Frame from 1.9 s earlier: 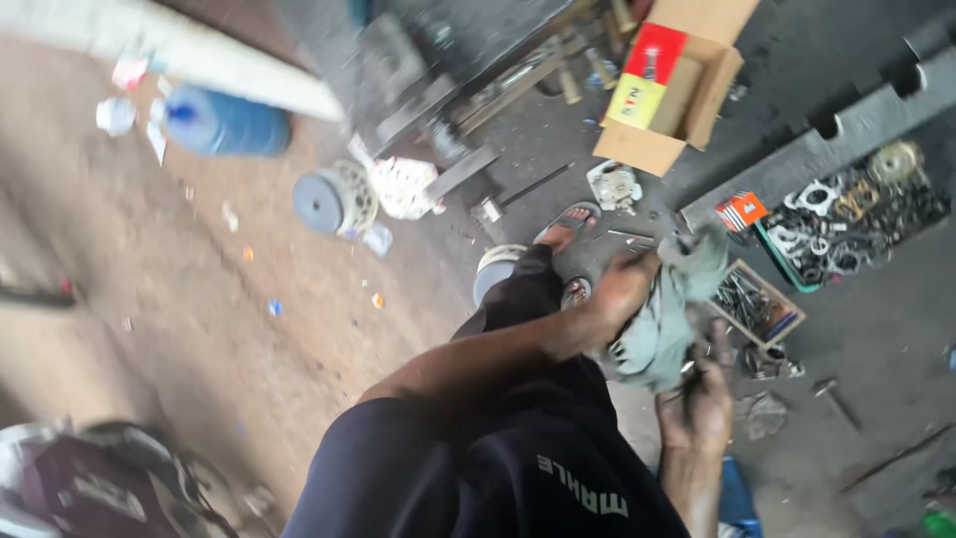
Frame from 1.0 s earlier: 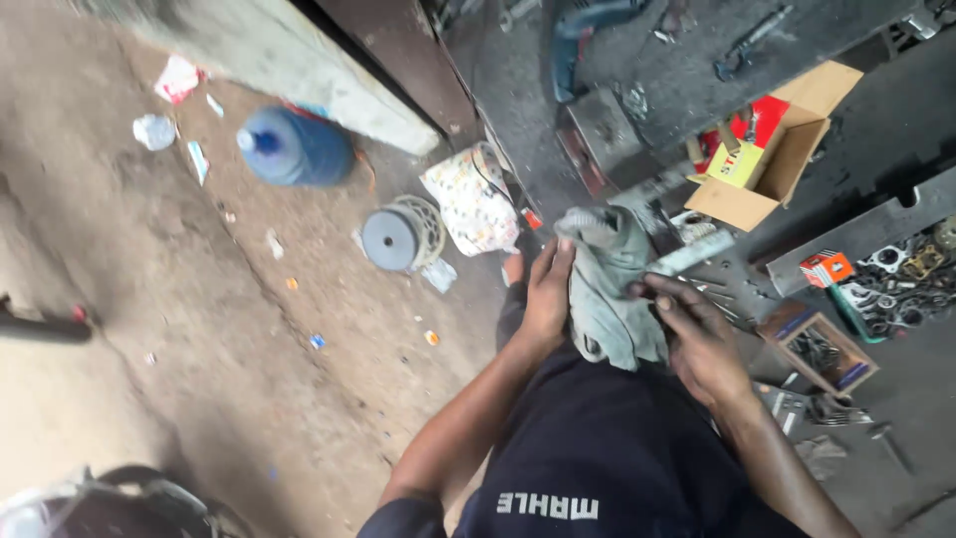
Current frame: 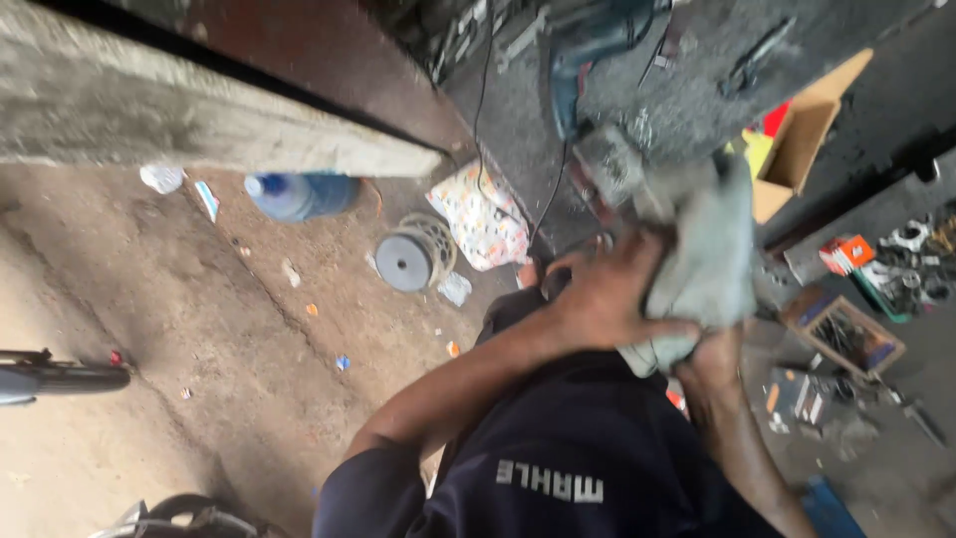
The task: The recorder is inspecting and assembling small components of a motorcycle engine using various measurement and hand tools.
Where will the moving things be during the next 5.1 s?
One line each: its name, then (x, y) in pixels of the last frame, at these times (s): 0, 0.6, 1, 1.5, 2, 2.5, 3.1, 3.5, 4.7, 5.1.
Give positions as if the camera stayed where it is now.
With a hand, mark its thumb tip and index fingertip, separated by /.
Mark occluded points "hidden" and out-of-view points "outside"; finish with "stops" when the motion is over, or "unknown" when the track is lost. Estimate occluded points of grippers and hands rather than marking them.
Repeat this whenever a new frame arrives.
grey-green rag: (696, 254) (632, 218) outside (475, 1) stops
blue electric drill: (595, 37) (595, 37) (595, 37) (595, 37) (595, 37) (595, 37) (605, 45) (610, 58) (599, 55) (587, 86)
small steel valve guide: hidden hidden (670, 289) (658, 228) (643, 167) (662, 205) (635, 252) (656, 52) (640, 42) (629, 36)
left hand: (689, 310)/(662, 228) (633, 194)/(622, 186) (504, 46)/(508, 9) (568, 108)/(592, 79) (639, 157)/(657, 133) (641, 129)/(648, 101) (629, 64)/(645, 24) (622, 87)/(626, 43) (650, 41)/(651, 51) (637, 41)/(647, 49)
right hand: (713, 286)/(703, 254) (650, 259)/(658, 209) (687, 269)/(707, 244) (656, 235)/(666, 230) (634, 182)/(659, 179) (650, 208)/(661, 207) (631, 258)/(642, 258) (651, 65)/(674, 61) (590, 147)/(602, 138) (543, 182)/(572, 141)

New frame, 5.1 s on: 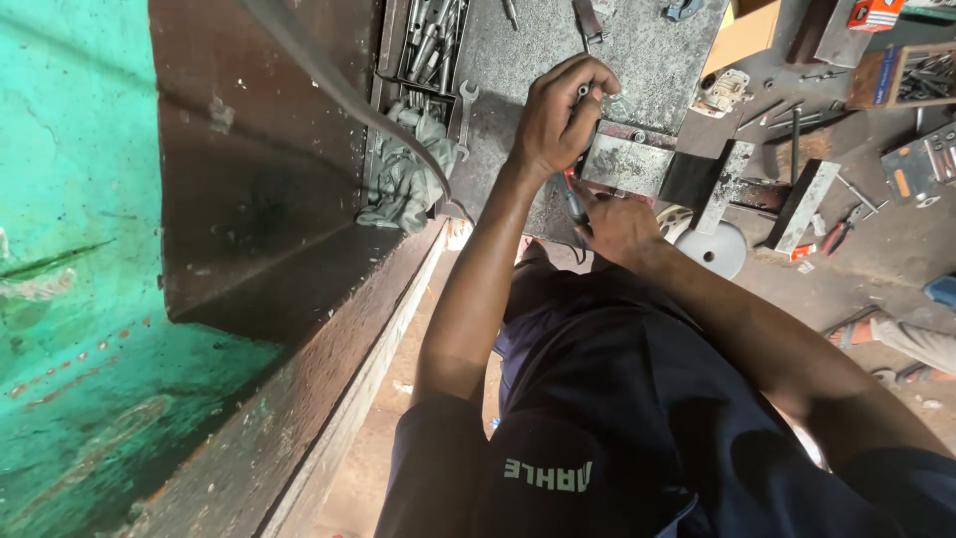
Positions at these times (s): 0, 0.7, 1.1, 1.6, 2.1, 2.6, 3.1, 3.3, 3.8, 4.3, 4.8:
blue electric drill: (569, 149) (577, 142) (576, 138) (575, 143) (572, 141) (574, 140) (580, 141) (585, 140) (585, 123) (592, 128) (601, 114)
small steel valve guide: (583, 91) (582, 85) (550, 91) (550, 98) (559, 96) (567, 92) (571, 96) (579, 95) (581, 87) (587, 102) (551, 133)
left hand: (595, 92)/(610, 89) (603, 84)/(606, 89) (584, 71)/(583, 80) (583, 77)/(583, 84) (600, 78)/(587, 88) (613, 73)/(592, 86) (617, 75)/(596, 85) (622, 77)/(605, 80) (624, 84)/(600, 81) (636, 93)/(614, 84) (623, 101)/(606, 95)
right hand: (577, 229)/(575, 175) (578, 231)/(572, 177) (574, 231)/(567, 176) (574, 232)/(566, 179) (573, 231)/(563, 179) (573, 230)/(561, 181) (573, 226)/(561, 180) (572, 227)/(562, 180) (569, 223)/(565, 174) (561, 225)/(559, 175) (620, 67)/(637, 44)

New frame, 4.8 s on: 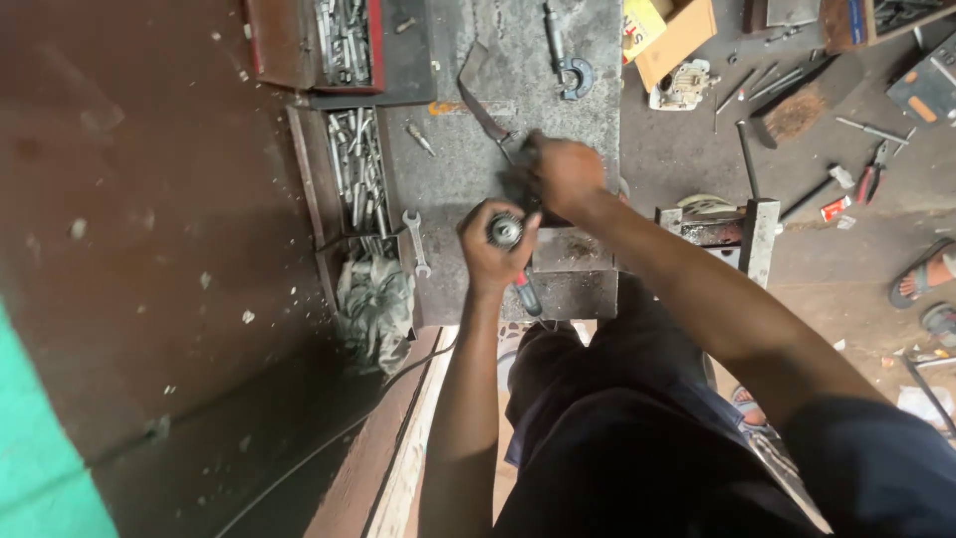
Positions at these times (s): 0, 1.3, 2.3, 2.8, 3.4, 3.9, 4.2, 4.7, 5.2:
blue electric drill: (511, 251) (518, 253) (487, 199) (534, 215) stops
blue-framed micrometer: (565, 60) (565, 60) (565, 60) (565, 60) (527, 124) (576, 308) (606, 316) (626, 327) (700, 328)
small steel valve guide: (505, 230) (517, 233) (596, 164) (612, 174) (636, 188) stops
small collared metal valve guide: hidden (497, 132) (686, 71) (584, 246) (523, 337) (574, 332) (586, 337) (605, 346) (659, 361)
left hand: (535, 217)/(518, 217) (543, 220)/(524, 219) (560, 184)/(559, 156) (568, 251)/(567, 235) (501, 342)/(493, 328) (531, 328)/(519, 316) (546, 334)/(531, 309) (567, 338)/(563, 325) (606, 354)/(599, 338)
right hand: (529, 175)/(536, 150) (581, 84)/(581, 66) (686, 81)/(697, 83) (589, 204)/(587, 190) (533, 136)/(553, 113) (574, 326)/(577, 299) (597, 338)/(596, 310) (611, 344)/(608, 318) (659, 303)/(604, 276)

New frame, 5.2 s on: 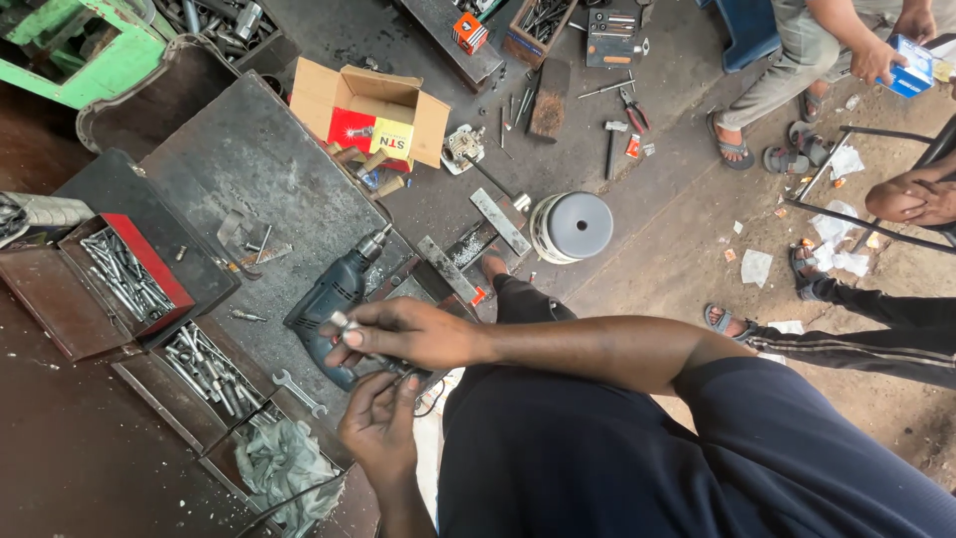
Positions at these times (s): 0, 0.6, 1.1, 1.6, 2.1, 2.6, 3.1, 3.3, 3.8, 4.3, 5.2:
blue-framed micrometer: (370, 347) (366, 342) (340, 311) (343, 318) (342, 324) (353, 322) (354, 310) (357, 309) (381, 299) (374, 301) (391, 315)
small collared metal valve guide: (400, 378) (392, 374) (310, 390) (300, 404) (300, 401) (302, 403) (257, 432) (263, 429) (263, 444) (264, 441) (284, 438)
left hand: (409, 382)/(396, 371) (414, 372)/(398, 364) (415, 337)/(395, 323) (415, 347)/(398, 334) (412, 348)/(398, 333) (413, 349)/(400, 336) (394, 364)/(367, 349) (394, 360)/(367, 351) (380, 380)/(386, 368) (334, 391)/(371, 382) (382, 388)/(398, 381)
right hand: (351, 339)/(324, 335) (359, 327)/(334, 325) (356, 280)/(352, 284) (355, 307)/(355, 277) (365, 304)/(347, 287) (378, 305)/(370, 281) (412, 336)/(410, 314) (411, 327)/(407, 313) (440, 348)/(424, 309) (436, 354)/(403, 309) (450, 360)/(426, 314)

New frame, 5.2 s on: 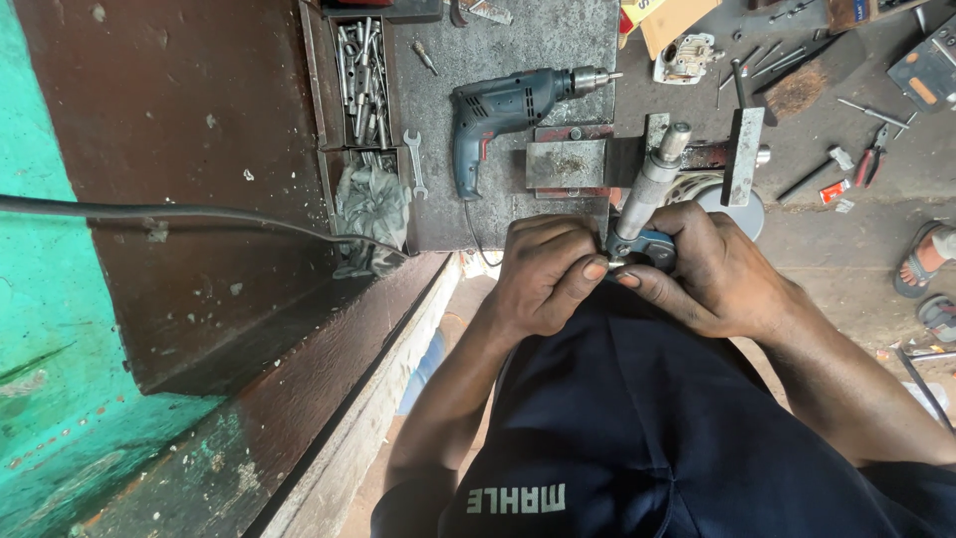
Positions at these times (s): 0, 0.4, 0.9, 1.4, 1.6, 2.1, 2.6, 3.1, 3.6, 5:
blue-framed micrometer: (642, 206) (641, 198) (633, 198) (627, 206) (632, 182) (627, 193) (646, 178) (677, 192) (678, 199) (655, 193)
small collared metal valve guide: (612, 265) (608, 267) (608, 263) (587, 249) (575, 259) (603, 265) (605, 247) (627, 252) (629, 257) (617, 266)
left hand: (608, 270)/(585, 267) (611, 278)/(598, 252) (602, 270)/(588, 262) (582, 248)/(579, 252) (550, 251)/(546, 262) (600, 268)/(578, 265) (610, 263)/(597, 243) (637, 266)/(629, 244) (639, 274)/(635, 244) (613, 271)/(602, 264)
right hand: (630, 284)/(654, 229) (633, 282)/(650, 229) (628, 279)/(649, 234) (624, 276)/(638, 245) (630, 261)/(639, 223) (625, 284)/(643, 229) (632, 264)/(649, 219) (749, 160)/(675, 128) (764, 166)/(686, 153) (643, 284)/(653, 228)

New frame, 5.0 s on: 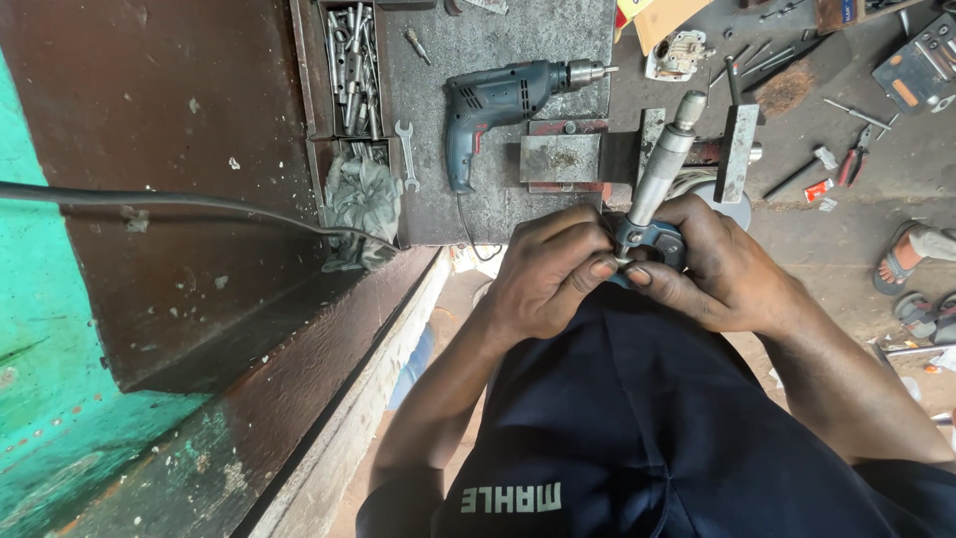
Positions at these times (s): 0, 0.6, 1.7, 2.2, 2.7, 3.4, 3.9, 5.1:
blue electric drill: (497, 96) (497, 96) (497, 96) (497, 96) (497, 96) (497, 96) (497, 96) (483, 58)
blue-framed micrometer: (653, 190) (649, 191) (644, 191) (658, 190) (652, 184) (691, 140) (726, 41) (626, 18)
small steel valve guide: (609, 69) (609, 69) (609, 69) (609, 69) (609, 69) (609, 69) (609, 69) (621, 38)
small collared metal valve guide: (620, 262) (593, 247) (618, 259) (614, 257) (616, 256) (654, 205) hidden hidden
left hand: (617, 267)/(603, 260) (580, 248)/(576, 262) (611, 260)/(596, 262) (621, 274)/(606, 250) (611, 259)/(607, 253) (651, 186)/(650, 216) (547, 103)/(556, 96) (584, 70)/(589, 26)
right hand: (640, 280)/(650, 224) (634, 268)/(636, 231) (629, 276)/(647, 230) (635, 274)/(644, 225) (632, 269)/(647, 229) (673, 211)/(681, 178) (726, 83)/(727, 78) (633, 27)/(632, 35)

